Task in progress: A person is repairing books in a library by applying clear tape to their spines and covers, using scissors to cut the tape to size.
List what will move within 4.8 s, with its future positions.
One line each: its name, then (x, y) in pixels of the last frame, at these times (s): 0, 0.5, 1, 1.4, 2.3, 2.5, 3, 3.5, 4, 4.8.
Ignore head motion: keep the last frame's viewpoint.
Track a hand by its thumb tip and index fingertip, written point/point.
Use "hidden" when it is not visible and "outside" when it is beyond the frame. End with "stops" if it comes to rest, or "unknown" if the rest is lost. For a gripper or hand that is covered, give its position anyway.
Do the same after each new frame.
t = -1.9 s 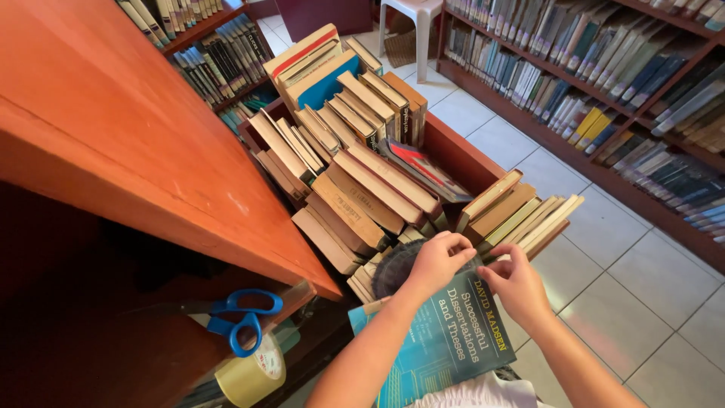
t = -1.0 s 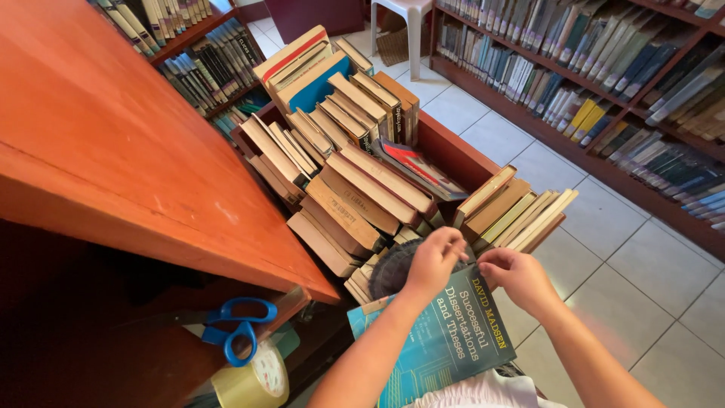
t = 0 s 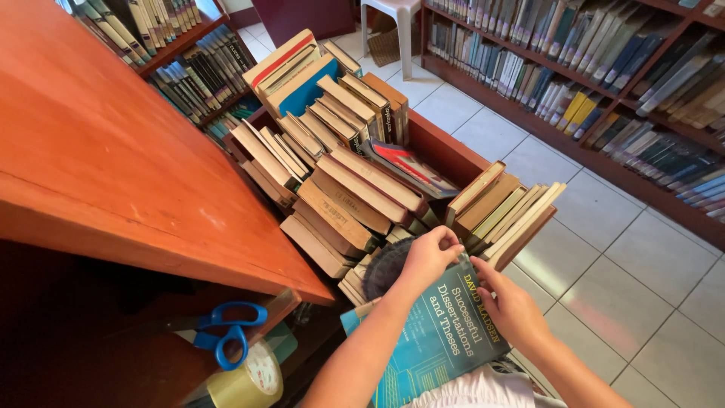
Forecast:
teal David Madsen book: (427, 331) (427, 332) (427, 334) (427, 334) (427, 335) (426, 336) (425, 336) (426, 334) (426, 334) (434, 345)
small piece of clear tape: (464, 257) (464, 258) (463, 261) (465, 261) (463, 262) (463, 263) (461, 265) (460, 261) (468, 267) (472, 285)
left hand: (460, 247)/(456, 250) (457, 244)/(454, 248) (457, 247)/(455, 250) (461, 259)/(456, 251) (462, 255)/(457, 252) (461, 260)/(457, 251) (460, 254)/(457, 253) (460, 251)/(458, 251) (466, 262)/(452, 252) (468, 276)/(464, 277)
right hand: (484, 292)/(473, 260) (487, 292)/(466, 258) (485, 288)/(468, 266) (489, 286)/(476, 262) (482, 285)/(469, 265) (477, 274)/(473, 262) (473, 274)/(471, 271) (481, 286)/(470, 269) (481, 293)/(473, 276) (473, 307)/(464, 291)

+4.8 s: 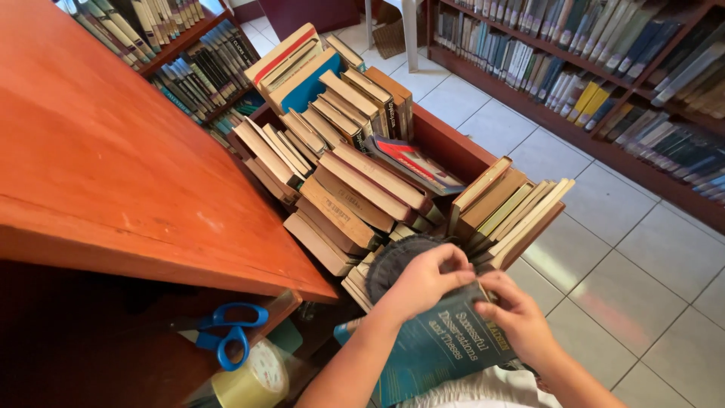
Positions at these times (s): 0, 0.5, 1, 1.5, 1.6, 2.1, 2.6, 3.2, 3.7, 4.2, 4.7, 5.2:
teal David Madsen book: (436, 345) (432, 364) (428, 375) (427, 351) (433, 346) (419, 295) (407, 268) (401, 275) (399, 274) (398, 284) stops
blue-handled scissors: (207, 331) (207, 331) (207, 331) (207, 331) (207, 331) (207, 331) (207, 331) (207, 331) (207, 331) (221, 316) (361, 360) (439, 304)
left hand: (472, 274)/(467, 275) (468, 310)/(462, 314) (464, 336)/(468, 323) (455, 319)/(444, 298) (440, 305)/(431, 286) (342, 247)/(342, 244) (375, 312)/(369, 283) (385, 345)/(365, 318) (404, 347)/(377, 309) (294, 367)/(296, 335) (309, 378)/(304, 374) (293, 402)/(284, 370)
right hand: (477, 305)/(468, 288) (476, 348)/(491, 311) (466, 366)/(469, 325) (458, 323)/(456, 304) (466, 298)/(454, 275) (466, 298)/(446, 256) (453, 261)/(441, 239) (442, 282)/(436, 256) (400, 260)/(388, 240) (272, 310)/(272, 310) (398, 355)/(388, 340) (477, 312)/(452, 301)

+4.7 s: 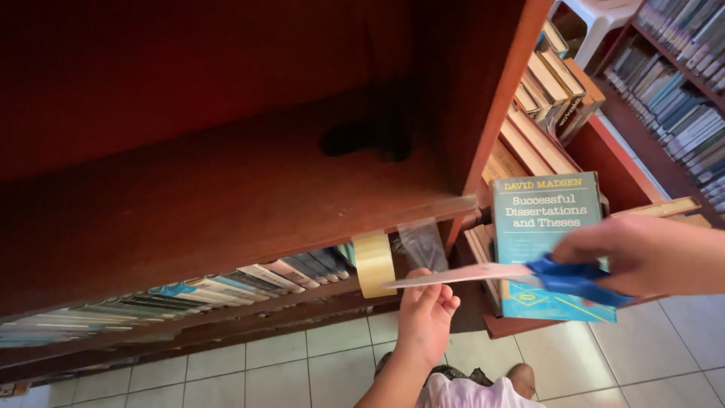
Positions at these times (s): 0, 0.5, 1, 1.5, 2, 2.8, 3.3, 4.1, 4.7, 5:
blue-handled scissors: (532, 274) (587, 282) (589, 269) (582, 286) (579, 283) (551, 272) (530, 274) (527, 272) (462, 206) (389, 179)
small piece of clear tape: hidden hidden hidden hidden hidden hidden hidden (428, 283) (446, 317) (450, 310)
left hand: (438, 279)/(428, 277) (420, 289)/(409, 265) (424, 289)/(429, 281) (433, 292)/(429, 296) (435, 300)/(425, 312) (436, 289)/(427, 295) (437, 283)/(428, 289) (431, 285)/(431, 292) (438, 319)/(435, 325) (447, 309)/(447, 316)
right hand: (568, 289)/(552, 276) (623, 307)/(590, 290) (624, 285)/(605, 280) (620, 319)/(593, 303) (624, 307)/(606, 300) (583, 297)/(585, 276) (566, 298)/(567, 278) (559, 279)/(559, 278) (504, 238)/(491, 203) (424, 200)/(416, 184)

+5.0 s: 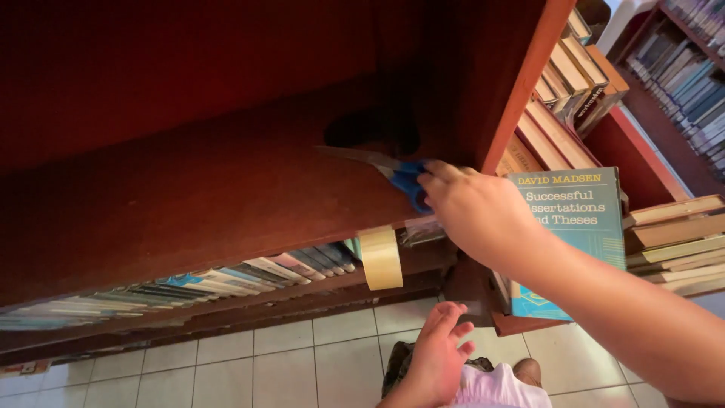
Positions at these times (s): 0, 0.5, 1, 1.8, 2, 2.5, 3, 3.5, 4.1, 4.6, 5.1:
teal David Madsen book: (565, 241) (565, 241) (565, 241) (565, 241) (565, 241) (568, 251) (570, 251) (570, 252) (558, 249) stops
small piece of clear tape: (457, 308) (490, 283) (506, 273) (504, 273) (502, 275) (526, 283) (539, 281) (542, 281) hidden hidden hidden
left hand: (454, 307)/(454, 314) (479, 283)/(474, 285) (497, 272)/(493, 279) (491, 270)/(493, 277) (491, 271)/(493, 278) (512, 275)/(511, 281) (525, 272)/(523, 281) (533, 272)/(542, 285) (494, 263)/(494, 255) (486, 291)/(494, 288) (437, 268)/(429, 249)
right hand: (432, 196)/(424, 178) (508, 282)/(503, 277) (520, 270)/(520, 275) (511, 308)/(520, 274) (511, 324)/(516, 267) (537, 308)/(549, 278) (546, 308)/(564, 284) (543, 311)/(558, 289) (506, 318)/(515, 281) (504, 239)/(487, 228) (431, 189)/(424, 185)

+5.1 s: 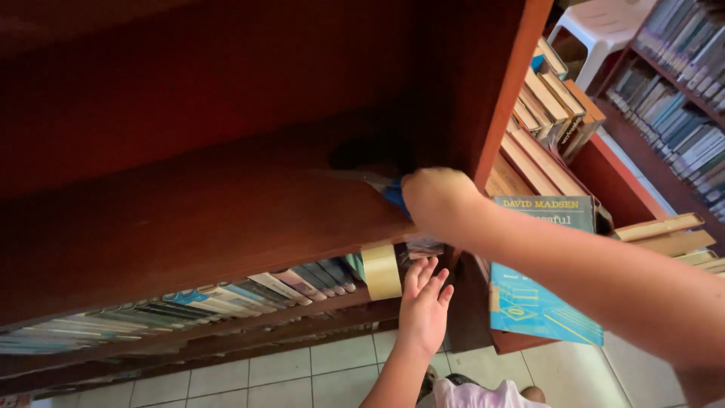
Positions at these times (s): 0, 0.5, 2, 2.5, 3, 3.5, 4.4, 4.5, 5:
blue-handled scissors: (390, 189) (464, 226) (534, 270) (521, 287) (380, 212) stops
small piece of clear tape: hidden hidden (438, 286) (459, 316) (498, 308) (543, 300) (598, 322) stops
left hand: (434, 277)/(426, 260) (434, 272)/(432, 274) (442, 299)/(443, 290) (463, 332)/(466, 323) (464, 322)/(468, 304) (533, 316)/(544, 303) (595, 312)/(591, 309) stops
right hand: (427, 202)/(420, 199) (519, 240)/(501, 229) (572, 279)/(569, 278) (574, 283)/(559, 291) (408, 252)/(397, 213) (548, 304)/(541, 295) (598, 338)/(596, 330) (596, 340)/(595, 331) (595, 338)/(607, 320)

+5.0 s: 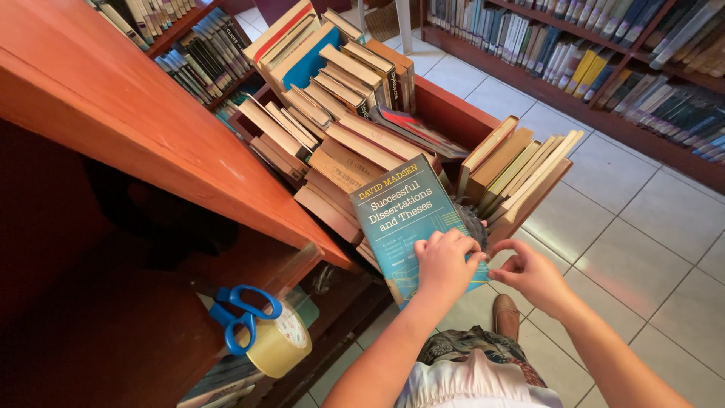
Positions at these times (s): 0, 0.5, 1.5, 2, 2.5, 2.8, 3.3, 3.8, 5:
teal David Madsen book: (417, 231) (417, 231) (417, 231) (417, 231) (418, 232) (415, 240) (409, 257) stops
blue-handled scissors: (223, 306) (223, 306) (223, 306) (223, 306) (223, 306) (223, 306) (230, 308) (253, 325) (384, 272)
left hand: (479, 256)/(476, 256) (476, 255)/(474, 256) (481, 273)/(472, 254) (472, 252)/(456, 230) (470, 295)/(464, 259) (475, 317)/(474, 310) (295, 330)/(282, 299) (319, 328)/(313, 328) (322, 334)/(316, 333)
right hand: (490, 276)/(493, 252) (488, 274)/(490, 259) (486, 279)/(481, 266) (482, 270)/(478, 263) (484, 284)/(478, 272) (507, 299)/(522, 299) (246, 323)/(261, 293) (301, 310)/(299, 303) (420, 264)/(423, 268)

